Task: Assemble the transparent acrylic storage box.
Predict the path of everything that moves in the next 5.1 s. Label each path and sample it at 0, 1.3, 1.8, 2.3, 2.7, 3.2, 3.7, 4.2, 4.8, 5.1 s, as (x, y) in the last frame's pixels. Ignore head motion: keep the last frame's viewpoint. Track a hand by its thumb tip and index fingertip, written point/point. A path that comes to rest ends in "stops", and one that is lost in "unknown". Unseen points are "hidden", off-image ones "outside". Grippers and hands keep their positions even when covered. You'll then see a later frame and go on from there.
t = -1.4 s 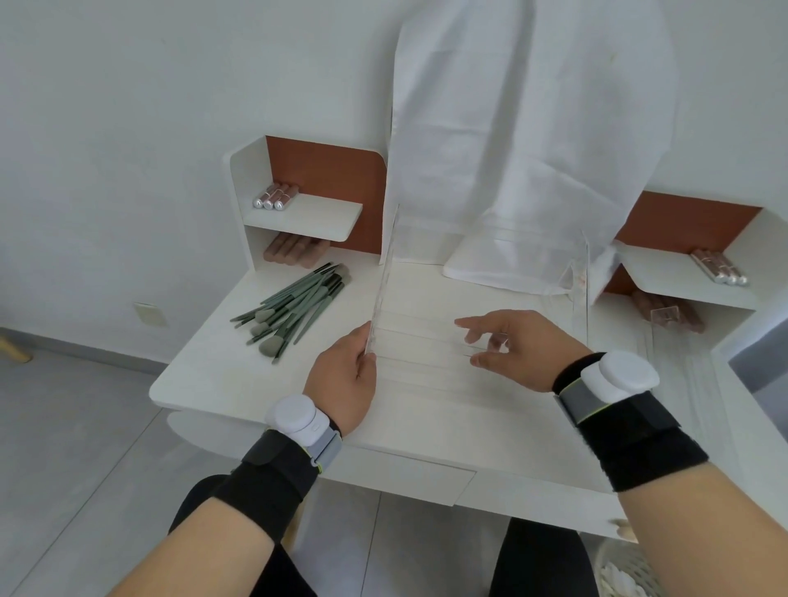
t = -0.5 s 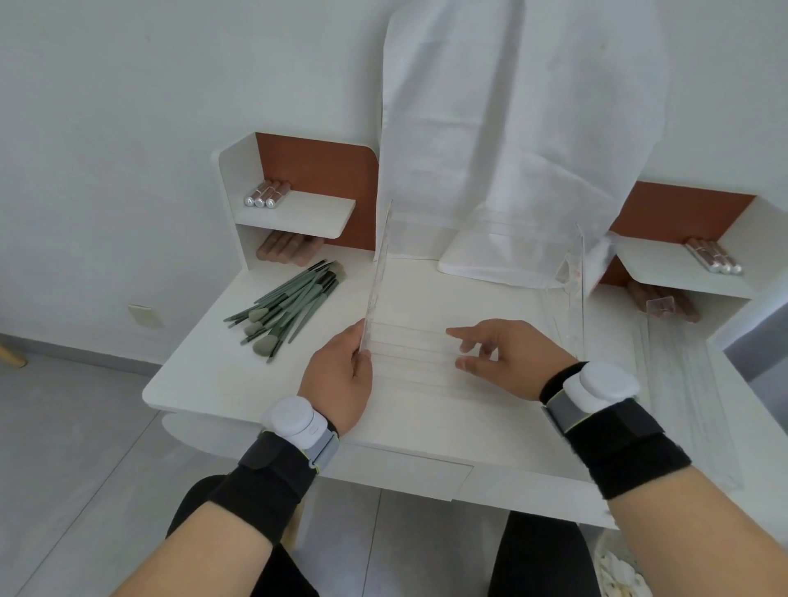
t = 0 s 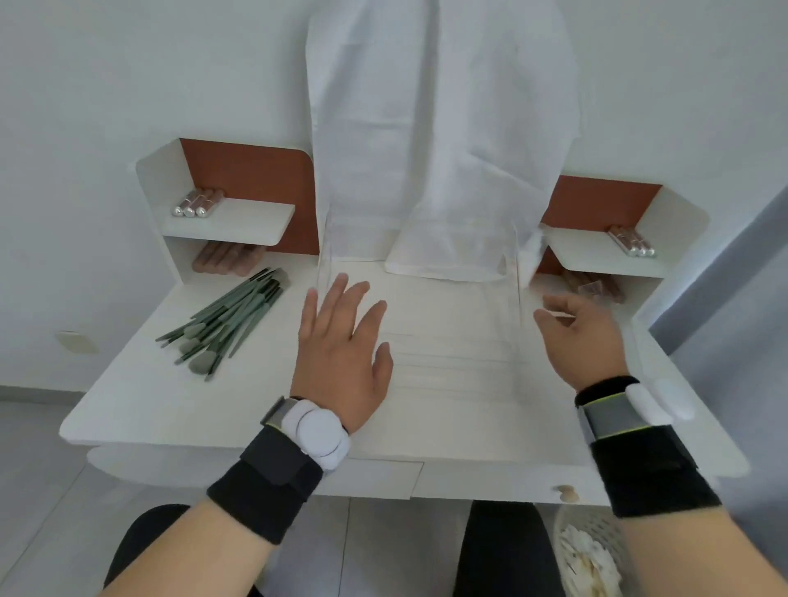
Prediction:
clear acrylic shelf strip: (419, 348) (413, 353) (403, 351) (405, 352) (406, 351) (405, 351) (404, 354) (411, 353) stops
left hand: (383, 344)/(379, 308) (303, 366)/(305, 341) (299, 367)/(308, 355) (299, 369)/(309, 358) (300, 368)/(307, 353) (301, 370)/(306, 349) (300, 371)/(301, 365) (304, 369)/(312, 369) (434, 400)/(410, 337) (429, 391)/(411, 335)
right hand: (538, 311)/(539, 300) (318, 357)/(317, 320) (326, 349)/(318, 323) (327, 350)/(315, 334) (325, 343)/(319, 329) (321, 344)/(317, 331) (282, 285)/(336, 231) (288, 338)/(328, 299) (527, 360)/(521, 338) (526, 374)/(519, 347)

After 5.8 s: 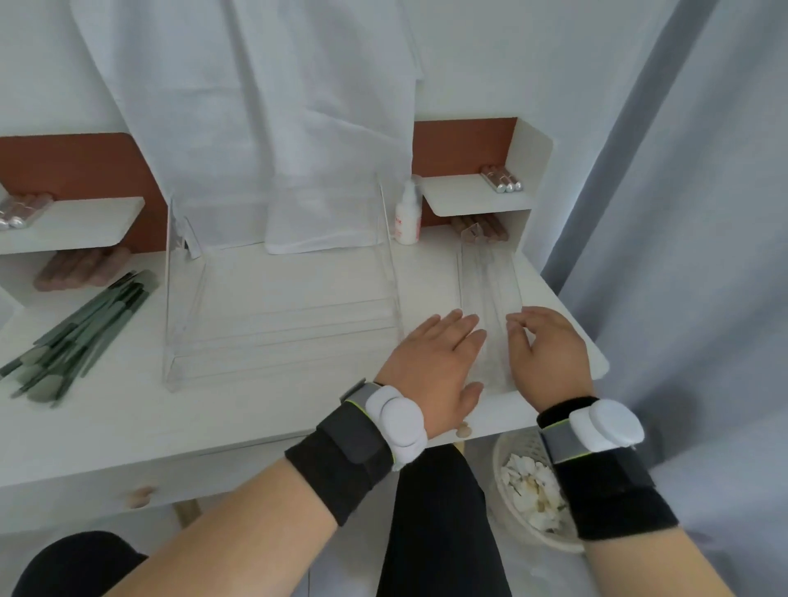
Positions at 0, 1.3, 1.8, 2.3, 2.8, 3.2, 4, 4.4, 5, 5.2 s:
clear acrylic storage box frame: (283, 283) (283, 283) (283, 283) (302, 285) (297, 277) (296, 278) (285, 279) (280, 278) (265, 282) (265, 282)
clear acrylic shelf strip: (490, 308) (439, 293) (241, 292) (288, 273) (293, 279) (282, 266) (297, 287) (296, 292) (283, 289) (289, 289)
left hand: (479, 380)/(481, 325) (418, 298)/(425, 286) (165, 289)/(160, 271) (173, 332)/(176, 305) (162, 331)/(180, 308) (166, 330)/(182, 308) (165, 333)/(174, 299) (163, 332)/(170, 301) (279, 291)/(275, 254) (360, 293)/(346, 248)
right hand: (517, 325)/(510, 320) (458, 300)/(448, 274) (234, 304)/(233, 280) (222, 286)/(216, 271) (224, 293)/(208, 281) (217, 280)/(196, 267) (231, 301)/(211, 294) (231, 307)/(210, 301) (381, 218)/(383, 218) (381, 247)/(391, 263)

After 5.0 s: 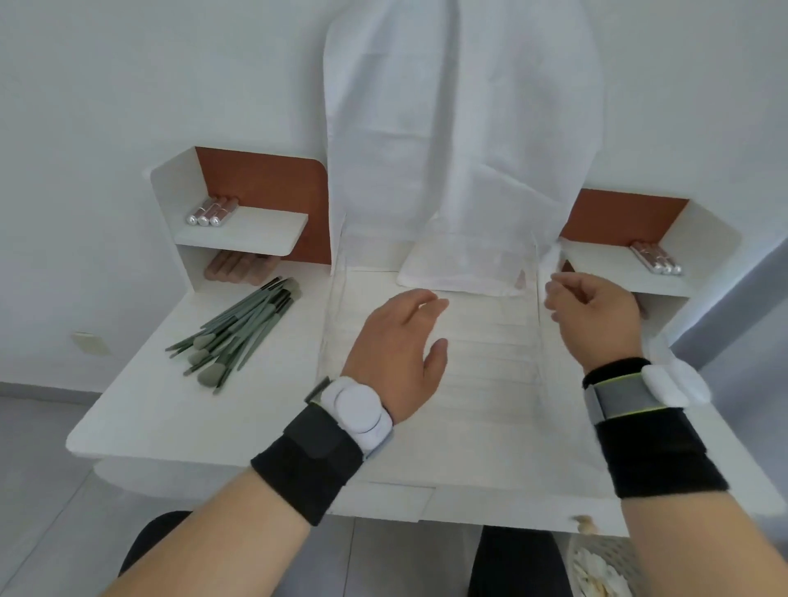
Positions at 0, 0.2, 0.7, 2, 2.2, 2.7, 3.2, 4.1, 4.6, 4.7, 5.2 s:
clear acrylic shelf strip: (436, 332) (431, 329) (425, 330) (422, 333) (423, 333) (415, 336) (418, 336) (424, 340) stops
left hand: (445, 339)/(444, 300) (514, 354)/(502, 304) (533, 349)/(520, 329) (525, 360)/(509, 346) (524, 363)/(510, 348) (518, 360)/(501, 341) (526, 355)/(505, 313) (391, 396)/(352, 319) (391, 394)/(354, 316) (403, 390)/(358, 313) (636, 472)/(630, 413)
right hand: (549, 284)/(547, 283) (537, 310)/(538, 326) (537, 310)/(532, 314) (533, 311)/(524, 311) (535, 312)/(528, 313) (530, 319)/(527, 335) (531, 320)/(531, 334) (517, 338)/(523, 318) (523, 337)/(528, 321) (540, 342)/(551, 325) (660, 413)/(660, 398)

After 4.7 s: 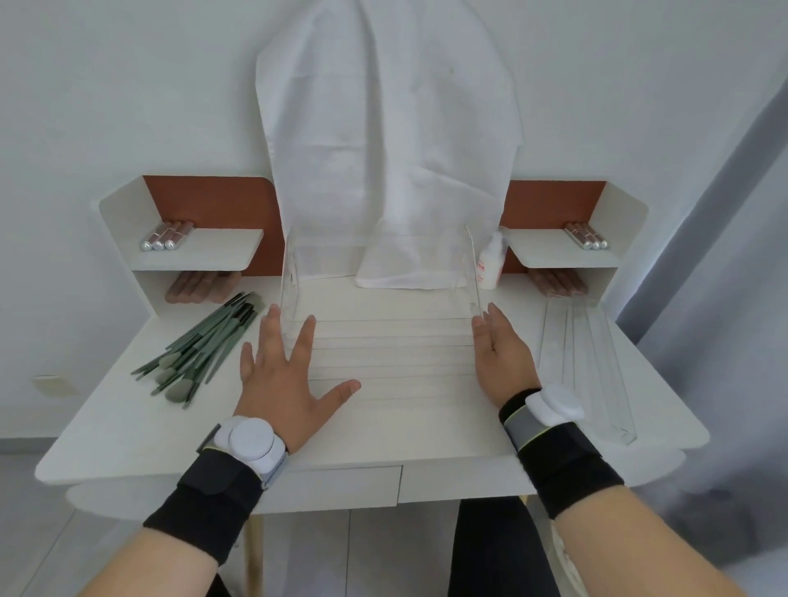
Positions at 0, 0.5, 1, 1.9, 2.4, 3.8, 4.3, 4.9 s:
clear acrylic shelf strip: (555, 363) (555, 363) (550, 351) (364, 319) (375, 278) (381, 299) (381, 300) (371, 276)
left hand: (355, 378)/(309, 314) (568, 421)/(560, 371) (551, 393)/(548, 393) (334, 324)/(356, 321) (288, 337)/(264, 312) (280, 329)/(276, 305) (280, 328)/(275, 306) (263, 321)/(256, 302)
right hand: (479, 319)/(490, 304) (590, 368)/(590, 356) (591, 371)/(591, 365) (373, 324)/(363, 317) (346, 287)/(329, 285) (342, 294)/(318, 300) (341, 301)/(317, 308) (347, 281)/(332, 260)

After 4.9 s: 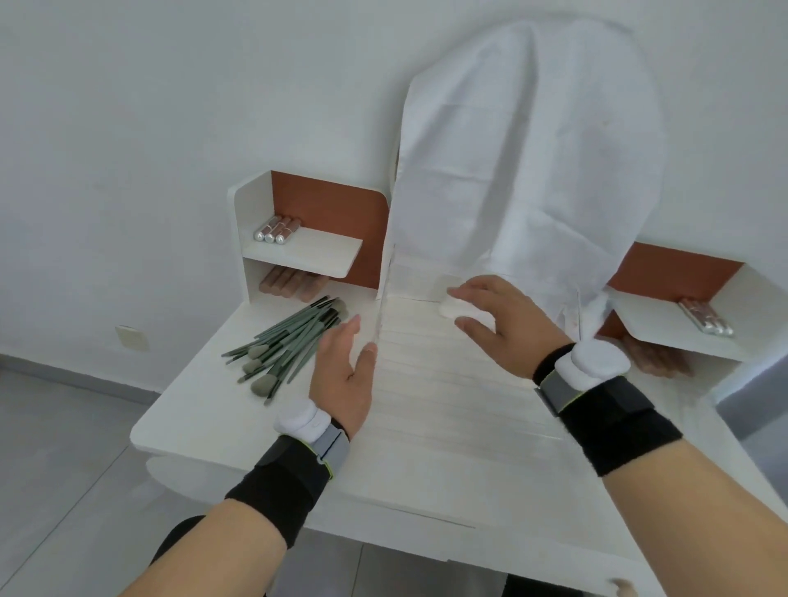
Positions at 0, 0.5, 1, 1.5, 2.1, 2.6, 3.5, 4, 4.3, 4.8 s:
clear acrylic shelf strip: (478, 315) (479, 333) (477, 334) (477, 339) (475, 339) (473, 343) (472, 344) (468, 342) (466, 343) (475, 345)
left hand: (368, 338)/(361, 315) (562, 369)/(546, 321) (548, 352)/(554, 315) (550, 360)/(558, 326) (547, 360)/(561, 321) (546, 362)/(561, 323) (548, 363)/(565, 328) (543, 358)/(558, 329) (546, 374)/(552, 335) (524, 382)/(512, 322)
right hand: (459, 317)/(447, 291) (593, 348)/(575, 355) (585, 352)/(565, 349) (583, 346)/(560, 354) (581, 348)/(558, 359) (576, 349)/(556, 356) (581, 350)/(556, 353) (581, 352)/(554, 356) (579, 354)/(557, 359) (564, 368)/(553, 365)

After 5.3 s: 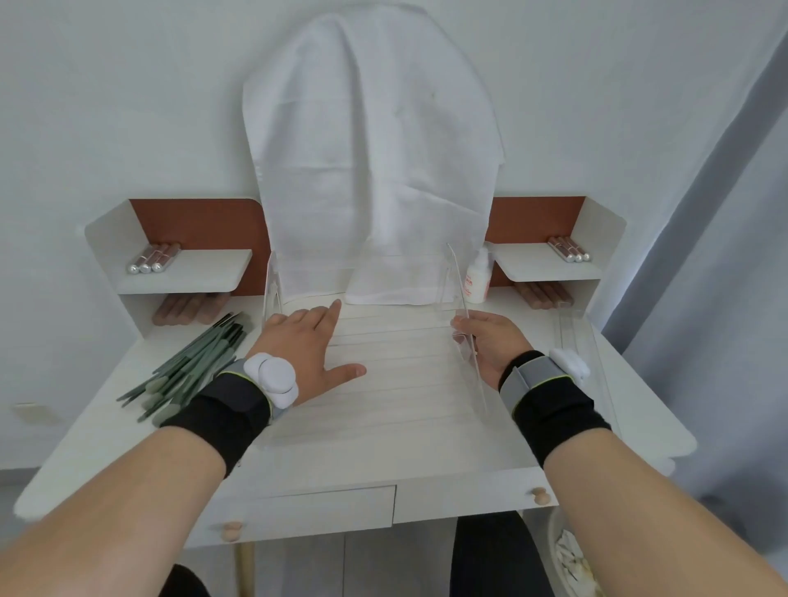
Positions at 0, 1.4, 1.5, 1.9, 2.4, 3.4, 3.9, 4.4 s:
clear acrylic shelf strip: (589, 367) (619, 358) (623, 354) (545, 329) (369, 294) (373, 292) (377, 297) (379, 298)
left hand: (364, 363)/(335, 297) (586, 388)/(578, 348) (584, 381)/(579, 331) (490, 349)/(508, 279) (312, 306)/(321, 305) (270, 320)/(271, 298) (267, 321)/(281, 315) (269, 323)/(277, 311)
right hand: (452, 325)/(449, 320) (633, 374)/(642, 379) (644, 376)/(645, 373) (560, 382)/(565, 357) (389, 326)/(381, 287) (345, 299)/(325, 295) (348, 307)/(327, 306) (350, 307)/(326, 307)

